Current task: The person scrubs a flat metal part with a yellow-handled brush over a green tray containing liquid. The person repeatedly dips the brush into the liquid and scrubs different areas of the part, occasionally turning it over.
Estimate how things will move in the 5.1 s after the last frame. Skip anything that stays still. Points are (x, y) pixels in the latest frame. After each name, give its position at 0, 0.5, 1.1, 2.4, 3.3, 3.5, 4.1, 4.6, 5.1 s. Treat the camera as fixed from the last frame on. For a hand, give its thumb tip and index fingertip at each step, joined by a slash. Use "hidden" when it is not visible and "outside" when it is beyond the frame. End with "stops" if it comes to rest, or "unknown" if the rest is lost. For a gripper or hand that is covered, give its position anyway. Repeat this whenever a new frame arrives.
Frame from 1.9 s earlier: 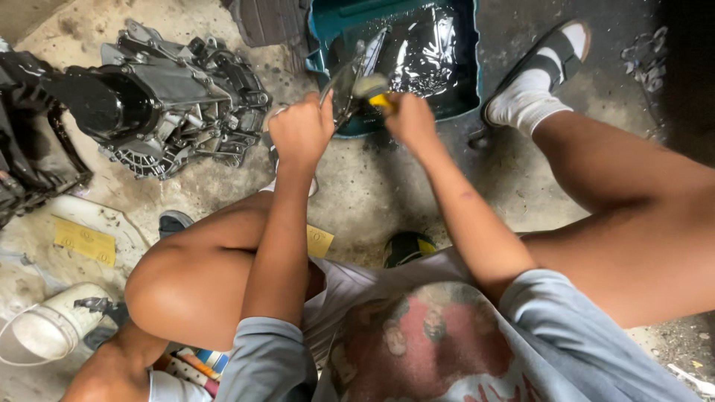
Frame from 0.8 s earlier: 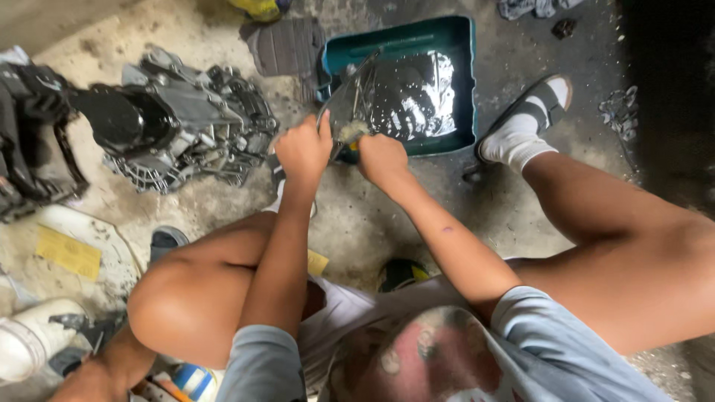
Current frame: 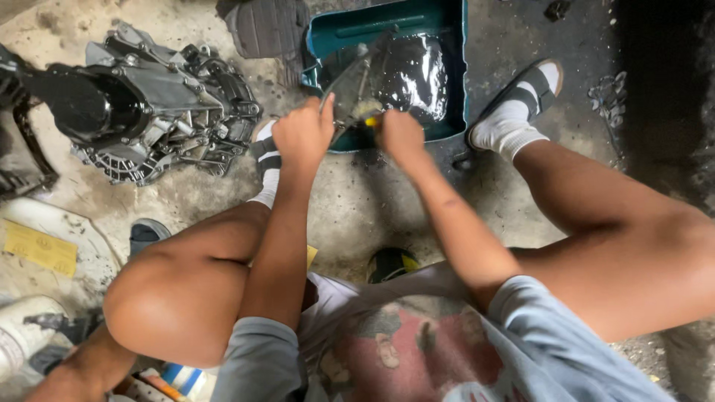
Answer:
flat gray metal cover plate: (353, 85) (348, 83) (359, 85) (354, 90) (342, 94) (343, 96) (339, 105) (338, 102) (340, 108)
yellow-handled brush: (372, 121) (430, 108) (371, 128) (363, 144) (446, 89) (423, 102) (363, 117) (341, 123) (344, 144)
left hand: (331, 95)/(317, 115) (325, 104)/(309, 114) (339, 111)/(326, 118) (338, 119)/(328, 124) (318, 106)/(302, 112) (319, 104)/(304, 110) (317, 118)/(300, 126) (309, 123)/(290, 131) (314, 125)/(295, 133)
right hand: (376, 123)/(379, 124) (426, 99)/(430, 101) (374, 150)/(377, 151) (365, 174)/(366, 164) (433, 94)/(441, 82) (417, 97)/(424, 88) (355, 129)/(355, 132) (348, 132)/(345, 139) (356, 161)/(363, 136)

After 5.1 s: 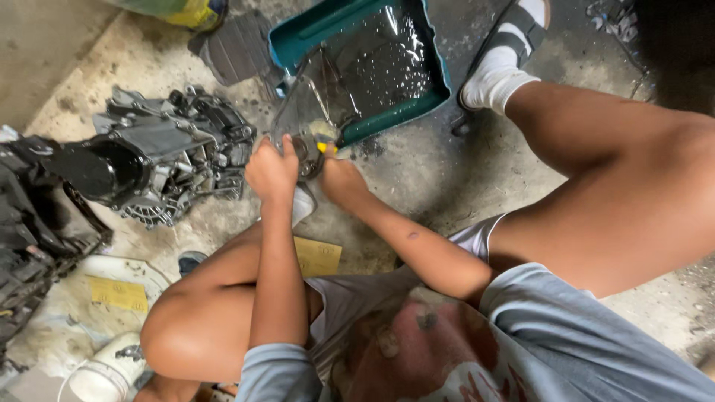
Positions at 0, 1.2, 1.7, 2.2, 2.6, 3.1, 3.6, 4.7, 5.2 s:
flat gray metal cover plate: (308, 114) (311, 103) (308, 108) (296, 121) (286, 108) (303, 108) (307, 96) (295, 85) (294, 84)
yellow-handled brush: (325, 146) (293, 140) (285, 149) (309, 61) (295, 77) (389, 57) (367, 92) (331, 79) (326, 93)
left hand: (288, 137)/(274, 149) (287, 136)/(269, 149) (283, 144)/(268, 152) (285, 139)/(271, 153) (282, 136)/(269, 154) (295, 140)/(261, 147) (297, 141)/(282, 145) (287, 123)/(272, 133) (286, 121)/(273, 132)
right hand: (339, 160)/(342, 133) (287, 161)/(299, 136) (297, 168)/(298, 140) (312, 70)/(312, 52) (299, 89)/(301, 77) (387, 61)/(395, 65) (365, 91)/(363, 87) (332, 93)/(332, 94) (330, 104)/(332, 102)

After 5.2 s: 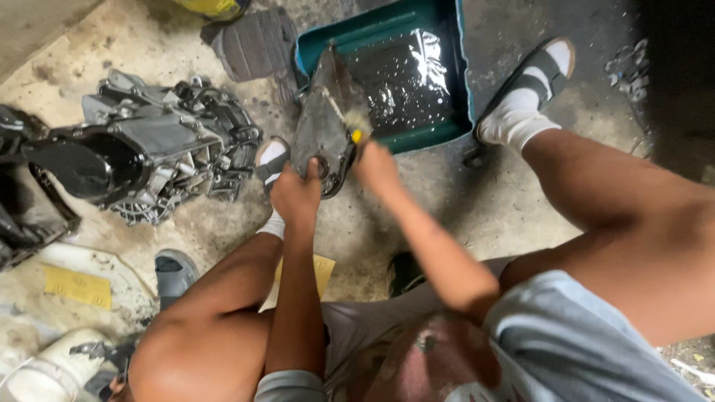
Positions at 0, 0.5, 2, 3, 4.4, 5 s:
yellow-handled brush: (357, 134) (349, 141) (361, 186) (365, 188) (361, 176) (371, 147)
left hand: (314, 161)/(296, 169) (305, 155)/(286, 158) (319, 158)/(306, 177) (319, 159)/(306, 177) (319, 157)/(304, 174) (320, 159)/(312, 181)
right hand: (361, 147)/(362, 144) (349, 159)/(355, 144) (366, 216)/(361, 202) (373, 217)/(371, 186) (377, 207)/(369, 166) (378, 172)/(377, 143)

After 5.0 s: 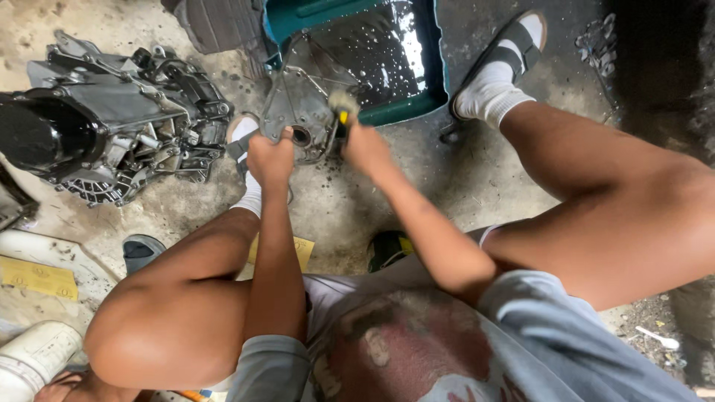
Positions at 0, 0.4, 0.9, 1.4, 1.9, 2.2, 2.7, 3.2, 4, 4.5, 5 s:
flat gray metal cover plate: (306, 100) (307, 99) (305, 98) (300, 103) (306, 114) (317, 116) (322, 112) (278, 123) (304, 110) (314, 101) (307, 102)
yellow-handled brush: (344, 116) (347, 119) (406, 65) (336, 83) (340, 74) (356, 73) (387, 46) (347, 51) (375, 68) (364, 53) (325, 46)
left hand: (290, 127)/(283, 151) (294, 126)/(278, 142) (289, 124)/(274, 127) (280, 129)/(269, 134) (298, 143)/(277, 149) (297, 145)/(280, 147) (273, 176)/(265, 180) (237, 233)/(249, 230) (273, 157)/(272, 160) (291, 138)/(288, 141) (304, 144)/(291, 145)
right hand: (351, 142)/(350, 113) (353, 143)/(358, 117) (403, 73)/(410, 52) (337, 97)/(338, 102) (331, 99)/(336, 95) (347, 85)/(348, 85) (379, 77)/(394, 48) (345, 129)/(374, 53) (375, 98)/(379, 92) (360, 62)/(370, 49) (323, 77)/(327, 63)

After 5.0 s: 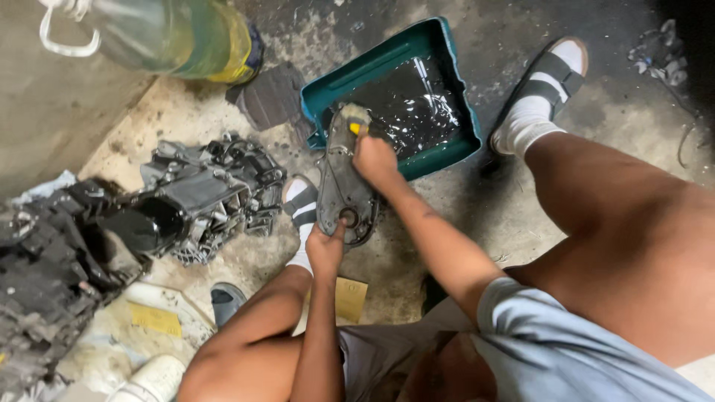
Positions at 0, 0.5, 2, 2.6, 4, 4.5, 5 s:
yellow-handled brush: (356, 127) (358, 126) (373, 133) (372, 134) (354, 171) (365, 161) (373, 155)
left hand: (343, 220)/(333, 220) (347, 225)/(332, 226) (350, 232)/(334, 233) (347, 233)/(332, 233) (326, 224)/(319, 218) (317, 222)/(318, 217) (314, 223)/(319, 216)
right hand: (357, 155)/(360, 140) (353, 151)/(363, 132) (361, 151)/(366, 149) (369, 142)/(372, 145) (351, 191)/(357, 187) (361, 173)/(363, 172) (365, 178)/(374, 159)

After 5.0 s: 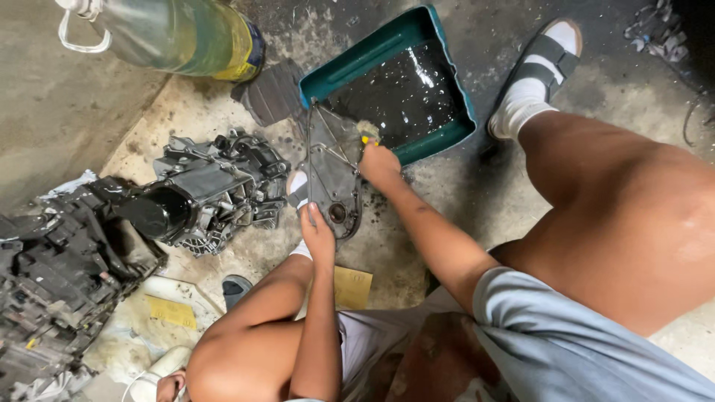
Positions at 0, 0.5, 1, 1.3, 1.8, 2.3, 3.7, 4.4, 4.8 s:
yellow-handled brush: (368, 140) (363, 136) (346, 127) (358, 128) (346, 115) (355, 124) (353, 116) stops
left hand: (311, 205)/(316, 200) (316, 201)/(320, 201) (335, 206)/(319, 203) stops
right hand: (360, 163)/(369, 144) (354, 152)/(363, 143) (342, 146)/(349, 148) (351, 140)/(355, 135) (351, 128)/(354, 117) (351, 132)/(358, 119) (351, 124)/(352, 111) (355, 123)/(356, 112) (354, 130)/(357, 129)

